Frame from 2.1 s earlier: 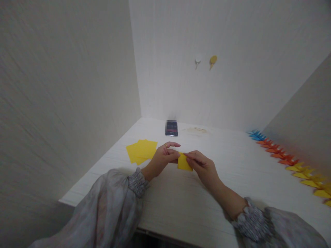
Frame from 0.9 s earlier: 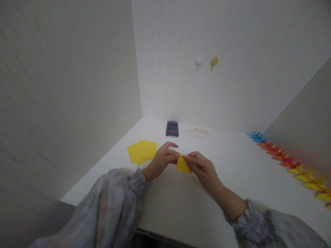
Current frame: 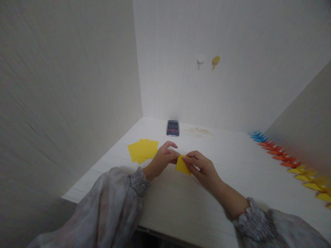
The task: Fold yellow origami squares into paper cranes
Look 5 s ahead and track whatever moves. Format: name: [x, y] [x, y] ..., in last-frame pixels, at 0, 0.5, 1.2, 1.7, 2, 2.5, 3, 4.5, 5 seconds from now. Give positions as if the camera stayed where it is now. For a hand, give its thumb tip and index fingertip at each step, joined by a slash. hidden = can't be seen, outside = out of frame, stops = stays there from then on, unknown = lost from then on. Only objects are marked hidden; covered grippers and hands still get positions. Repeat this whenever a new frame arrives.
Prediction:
right hand: [188, 164]/[180, 161] [189, 165]/[180, 162] [187, 163]/[181, 161] [186, 158]/[188, 155] [183, 159]/[184, 161] [184, 160]/[187, 164] [184, 160]/[186, 162] [185, 162]/[187, 167] [184, 161]/[187, 167]

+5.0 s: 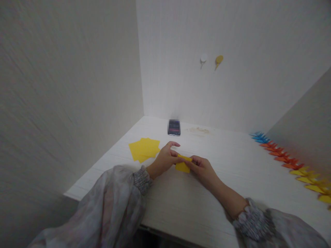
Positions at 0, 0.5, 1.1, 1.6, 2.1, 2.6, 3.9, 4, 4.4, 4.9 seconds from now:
folded yellow origami paper: [183, 164] [185, 162] [186, 155] stops
left hand: [185, 159]/[178, 147] [179, 148]/[175, 144] [184, 152]/[184, 154] [184, 158]/[182, 147] [187, 159]/[182, 147] [186, 160]/[183, 149] [188, 162]/[183, 151] stops
right hand: [185, 161]/[188, 167] [187, 159]/[192, 166] [192, 161]/[187, 160] [190, 162]/[187, 162] [191, 158]/[191, 161] stops

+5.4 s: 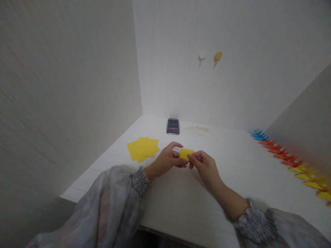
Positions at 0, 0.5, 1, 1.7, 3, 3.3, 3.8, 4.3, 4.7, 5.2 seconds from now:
left hand: [189, 161]/[182, 149] [186, 154]/[182, 148] [185, 156]/[183, 153] [185, 159]/[181, 148] [183, 152]/[179, 145] [182, 156]/[179, 145] [184, 159]/[183, 151] [187, 162]/[185, 151] [186, 163]/[183, 152] [187, 162]/[185, 158]
right hand: [189, 155]/[192, 159] [190, 155]/[190, 158] [187, 161]/[189, 159] [191, 158]/[193, 151] [186, 164]/[183, 158] [188, 161]/[187, 158] [189, 165]/[187, 159] [191, 160]/[190, 159] [191, 156]/[193, 158] [191, 155]/[193, 159]

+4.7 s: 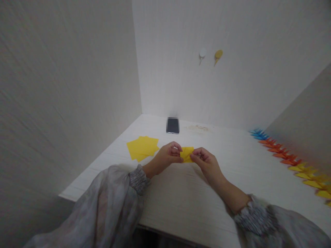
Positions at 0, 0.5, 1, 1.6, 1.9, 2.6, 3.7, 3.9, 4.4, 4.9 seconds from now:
left hand: [186, 161]/[183, 151] [187, 160]/[185, 156] [186, 163]/[186, 155] [184, 158]/[186, 154] [186, 159]/[185, 154] [186, 160]/[186, 154] [186, 163]/[187, 155] stops

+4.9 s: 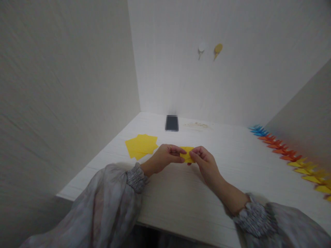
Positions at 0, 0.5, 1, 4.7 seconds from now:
folded yellow origami paper: [187, 154] [186, 155] [184, 154] [177, 148]
left hand: [186, 161]/[186, 154] [185, 162]/[186, 155] [185, 156]/[180, 152] [179, 149]/[173, 147]
right hand: [190, 151]/[192, 154] [190, 152]/[193, 154] [188, 152]/[190, 154] [180, 120]/[181, 124]

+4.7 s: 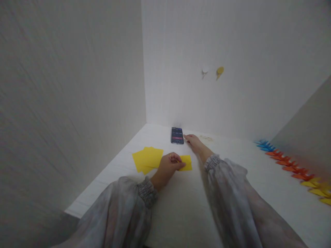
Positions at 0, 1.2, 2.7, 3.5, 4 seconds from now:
folded yellow origami paper: [185, 163] [189, 167] [194, 172] [188, 168] [189, 169]
left hand: [187, 164]/[181, 162] [190, 170]/[185, 165] [193, 183]/[187, 166] [192, 172]/[182, 158] [192, 175]/[184, 159]
right hand: [186, 134]/[187, 138] [193, 168]/[196, 171] [194, 167]/[199, 160] [189, 170]/[192, 174] [193, 167]/[190, 173]

